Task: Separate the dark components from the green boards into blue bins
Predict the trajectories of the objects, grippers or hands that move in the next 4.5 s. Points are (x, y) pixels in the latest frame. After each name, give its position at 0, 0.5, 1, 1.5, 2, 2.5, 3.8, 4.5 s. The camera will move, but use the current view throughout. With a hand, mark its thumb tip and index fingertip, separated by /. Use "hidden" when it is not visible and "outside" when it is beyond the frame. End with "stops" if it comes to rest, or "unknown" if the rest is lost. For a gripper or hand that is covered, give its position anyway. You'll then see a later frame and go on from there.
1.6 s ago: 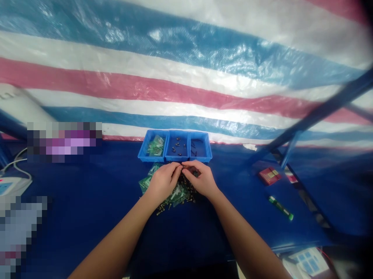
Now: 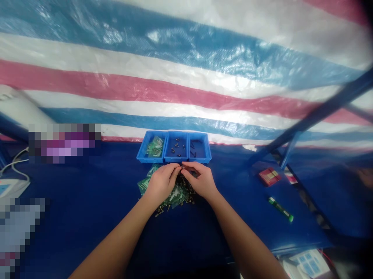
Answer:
left hand: (179, 170)/(181, 168) (179, 170)/(181, 167) (179, 170)/(181, 169) (174, 167)/(174, 168) (173, 166)/(173, 169) (180, 172)/(182, 166) stops
right hand: (184, 172)/(182, 165) (184, 171)/(183, 165) (184, 172)/(183, 166) (188, 166)/(186, 158) (185, 176)/(180, 172) (188, 170)/(183, 167) (187, 169)/(185, 165) (187, 169)/(185, 164)

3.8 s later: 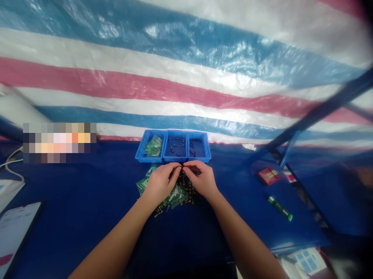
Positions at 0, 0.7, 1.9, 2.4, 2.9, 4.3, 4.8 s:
small green board in clear bag: hidden hidden (197, 179) (186, 166) stops
right hand: (186, 169)/(184, 165) (186, 169)/(184, 164) (197, 185)/(199, 177) (193, 168)/(194, 166) (190, 165)/(191, 165) stops

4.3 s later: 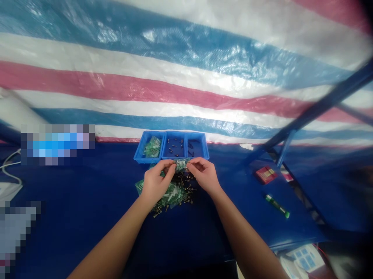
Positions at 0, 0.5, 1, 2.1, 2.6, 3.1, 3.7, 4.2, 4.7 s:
small green board in clear bag: (181, 165) (183, 165) (181, 162) (181, 164) (183, 168) (149, 145) (153, 146) stops
bunch of bagged green boards: (171, 194) (171, 194) (171, 194) (171, 194) (171, 194) (171, 194) (158, 185) (166, 175) (172, 175)
left hand: (175, 168)/(174, 164) (175, 168)/(176, 165) (171, 168)/(173, 164) (175, 169)/(173, 157) (177, 170)/(177, 170) (148, 154)/(146, 150) (145, 155)/(147, 154) (145, 155)/(148, 154) (150, 157)/(154, 154)
right hand: (188, 166)/(189, 165) (189, 166)/(191, 166) (191, 165)/(188, 162) (190, 165)/(194, 162) (190, 165)/(193, 159) (172, 189)/(169, 177) (147, 217)/(144, 200) (166, 185)/(160, 184) (175, 174)/(171, 168)

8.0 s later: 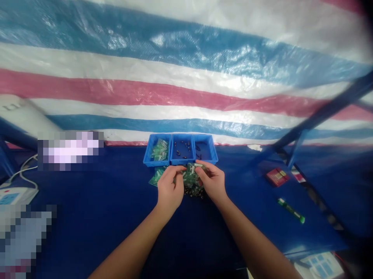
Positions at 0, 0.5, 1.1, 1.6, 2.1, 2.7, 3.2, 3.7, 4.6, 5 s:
left hand: (179, 173)/(186, 171) (189, 173)/(187, 178) (188, 173)/(182, 176) (184, 168)/(182, 173) (182, 167)/(184, 167) (185, 169)/(182, 167) (184, 167)/(182, 167) (184, 170)/(180, 167) (187, 172)/(187, 170) (181, 169)/(183, 168)
right hand: (197, 169)/(196, 162) (197, 169)/(195, 162) (199, 167)/(197, 166) (196, 168)/(196, 166) (201, 165)/(196, 166) (197, 167)/(197, 163) (197, 168)/(198, 166) (198, 168)/(199, 166) (199, 169)/(202, 163) (203, 163)/(200, 165)

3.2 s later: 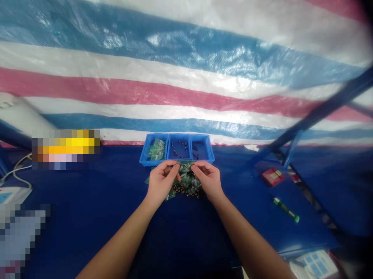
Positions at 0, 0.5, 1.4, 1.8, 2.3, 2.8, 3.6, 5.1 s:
small green board in clear bag: (185, 167) (186, 164) (188, 170) (186, 165) (184, 164) (185, 165) (178, 155) (157, 149)
left hand: (179, 166)/(178, 167) (180, 169)/(176, 167) (183, 171)/(183, 170) (176, 168)/(179, 168) (181, 170)/(176, 163) (181, 169)/(179, 168) (174, 165)/(172, 161) (185, 176)/(186, 171)
right hand: (193, 168)/(194, 166) (194, 168)/(195, 166) (195, 168)/(198, 163) (199, 163)/(196, 165) (195, 167)/(196, 164) (193, 167)/(193, 164) (193, 169)/(191, 165) (192, 173)/(188, 172)

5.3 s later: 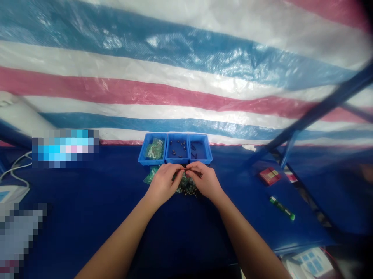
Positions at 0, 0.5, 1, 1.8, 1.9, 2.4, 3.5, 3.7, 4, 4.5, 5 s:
small dark component: (185, 168) (182, 167) (184, 167) (184, 166) (184, 166) (184, 166) (206, 158) (207, 158) (204, 159) (203, 159) hidden
right hand: (189, 171)/(186, 168) (188, 172)/(185, 168) (188, 171)/(185, 166) (189, 170)/(187, 165) (189, 170)/(187, 165) (189, 170)/(187, 165) (207, 161)/(204, 158) (208, 161)/(206, 158) (207, 161)/(203, 158) (207, 162)/(202, 160) (210, 160)/(212, 156)

